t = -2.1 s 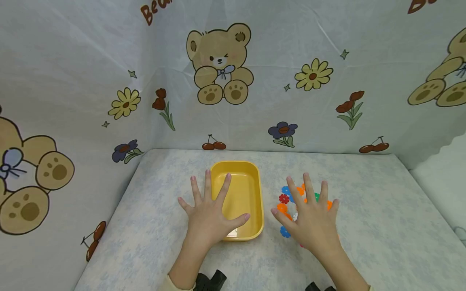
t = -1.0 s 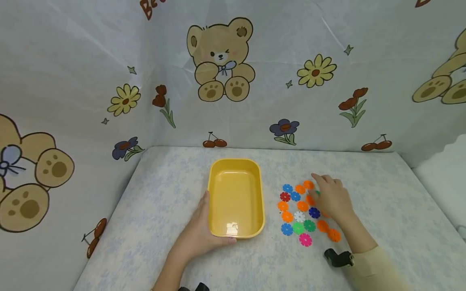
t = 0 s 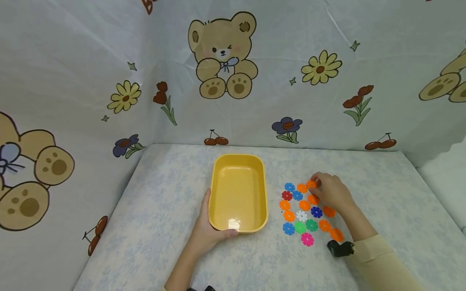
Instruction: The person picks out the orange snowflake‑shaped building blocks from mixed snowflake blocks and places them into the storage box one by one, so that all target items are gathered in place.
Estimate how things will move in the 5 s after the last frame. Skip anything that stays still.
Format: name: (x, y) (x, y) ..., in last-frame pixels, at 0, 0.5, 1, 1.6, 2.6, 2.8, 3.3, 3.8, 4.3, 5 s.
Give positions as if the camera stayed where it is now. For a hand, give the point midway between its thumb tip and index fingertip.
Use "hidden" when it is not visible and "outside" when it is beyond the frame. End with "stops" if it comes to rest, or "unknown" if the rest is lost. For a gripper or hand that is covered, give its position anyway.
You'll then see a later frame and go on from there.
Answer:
orange snowflake block: (312, 184) (311, 185) (310, 182) (266, 162) (231, 172) (230, 173) stops
right hand: (314, 187) (314, 187) (312, 184) (269, 165) (234, 175) (233, 177) (232, 177) (232, 170) (270, 167) (303, 190)

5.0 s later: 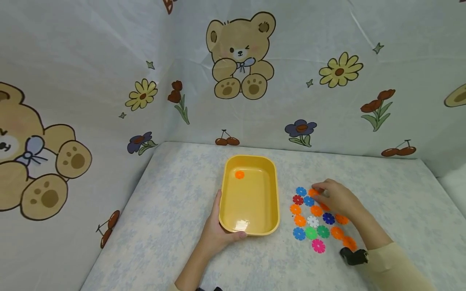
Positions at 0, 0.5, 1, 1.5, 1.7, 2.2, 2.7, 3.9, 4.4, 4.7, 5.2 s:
orange snowflake block: (313, 192) (314, 193) (315, 194) (312, 185) (298, 178) (255, 178) (239, 185) stops
right hand: (315, 195) (318, 196) (319, 197) (316, 188) (302, 180) (259, 181) (242, 188) (242, 189) (245, 181) (267, 176) (312, 189)

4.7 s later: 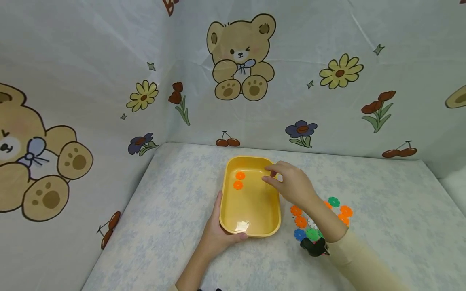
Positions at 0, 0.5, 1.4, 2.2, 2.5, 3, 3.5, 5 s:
orange snowflake block: (327, 205) (327, 205) (327, 208) (328, 207) (328, 207) (328, 208) (315, 198) (236, 198)
right hand: (267, 177) (313, 190) (330, 211) (330, 209) (329, 209) (329, 212) (316, 200) (238, 205)

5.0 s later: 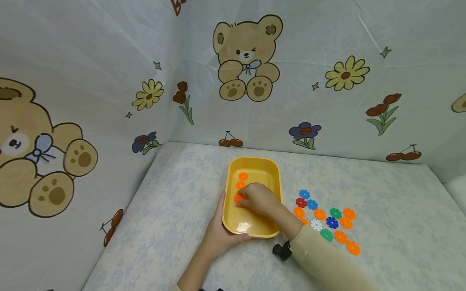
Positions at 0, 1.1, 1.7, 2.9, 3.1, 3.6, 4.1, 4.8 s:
right hand: (241, 205) (242, 204) (243, 202) (314, 196) (341, 205) (353, 218) stops

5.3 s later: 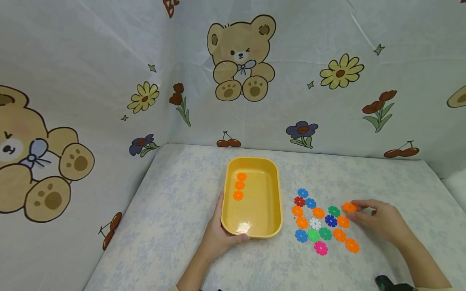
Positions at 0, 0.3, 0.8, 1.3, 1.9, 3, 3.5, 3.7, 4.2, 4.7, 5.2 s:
orange snowflake block: (349, 208) (332, 196) (279, 192) (245, 202) (237, 208) stops
right hand: (353, 210) (336, 200) (283, 196) (248, 205) (240, 210) (241, 209) (251, 199) (275, 197) (340, 213) (346, 223) (347, 226)

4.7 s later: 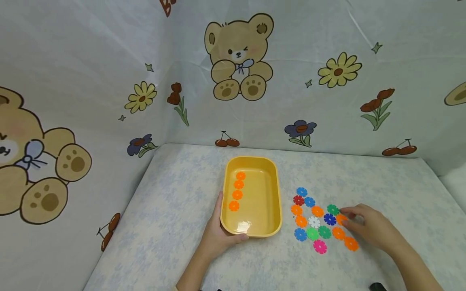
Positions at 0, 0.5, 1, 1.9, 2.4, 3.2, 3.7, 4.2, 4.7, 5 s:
orange snowflake block: (341, 219) (343, 219) (344, 218) (295, 197) (241, 210) (232, 219) stops
right hand: (345, 221) (346, 225) (345, 222) (299, 201) (245, 214) (238, 225) (238, 218) (280, 196) (320, 213) (322, 217)

